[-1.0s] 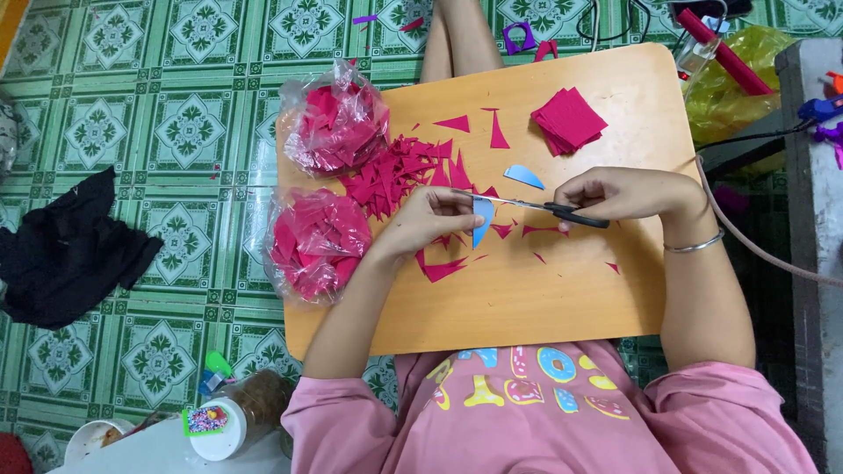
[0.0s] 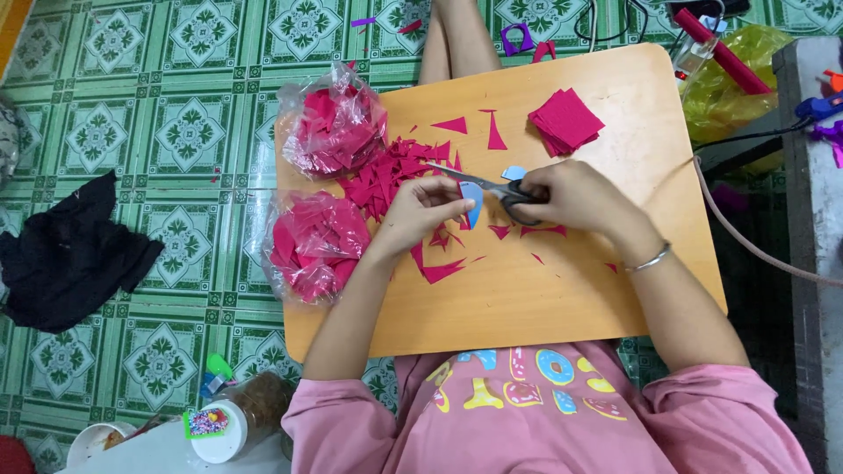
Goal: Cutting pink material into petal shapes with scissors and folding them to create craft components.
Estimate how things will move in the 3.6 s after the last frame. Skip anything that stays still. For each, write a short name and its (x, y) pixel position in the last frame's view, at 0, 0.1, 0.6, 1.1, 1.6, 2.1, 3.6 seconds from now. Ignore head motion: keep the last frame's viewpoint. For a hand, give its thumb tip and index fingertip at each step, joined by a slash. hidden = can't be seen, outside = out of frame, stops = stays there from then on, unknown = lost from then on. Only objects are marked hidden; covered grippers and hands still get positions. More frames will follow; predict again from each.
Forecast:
black-handled scissors: (491, 187) (488, 194) (486, 208) stops
blue petal template: (472, 201) (472, 198) (480, 191) (510, 159) (500, 165) stops
pink fabric petal piece: hidden (459, 190) (464, 190) (470, 189) (481, 186) (487, 187) (473, 186)
left hand: (467, 208)/(462, 195) (467, 204)/(460, 193) (478, 199)/(464, 192) (477, 198)/(474, 182) (475, 193)/(463, 168) (489, 203)/(480, 184) (459, 192)/(454, 187)
right hand: (522, 213)/(532, 200) (506, 216)/(519, 200) (506, 189)/(497, 166) (515, 160)/(515, 138) (510, 161)/(510, 141) (490, 196)/(494, 187) (501, 182)/(496, 166)

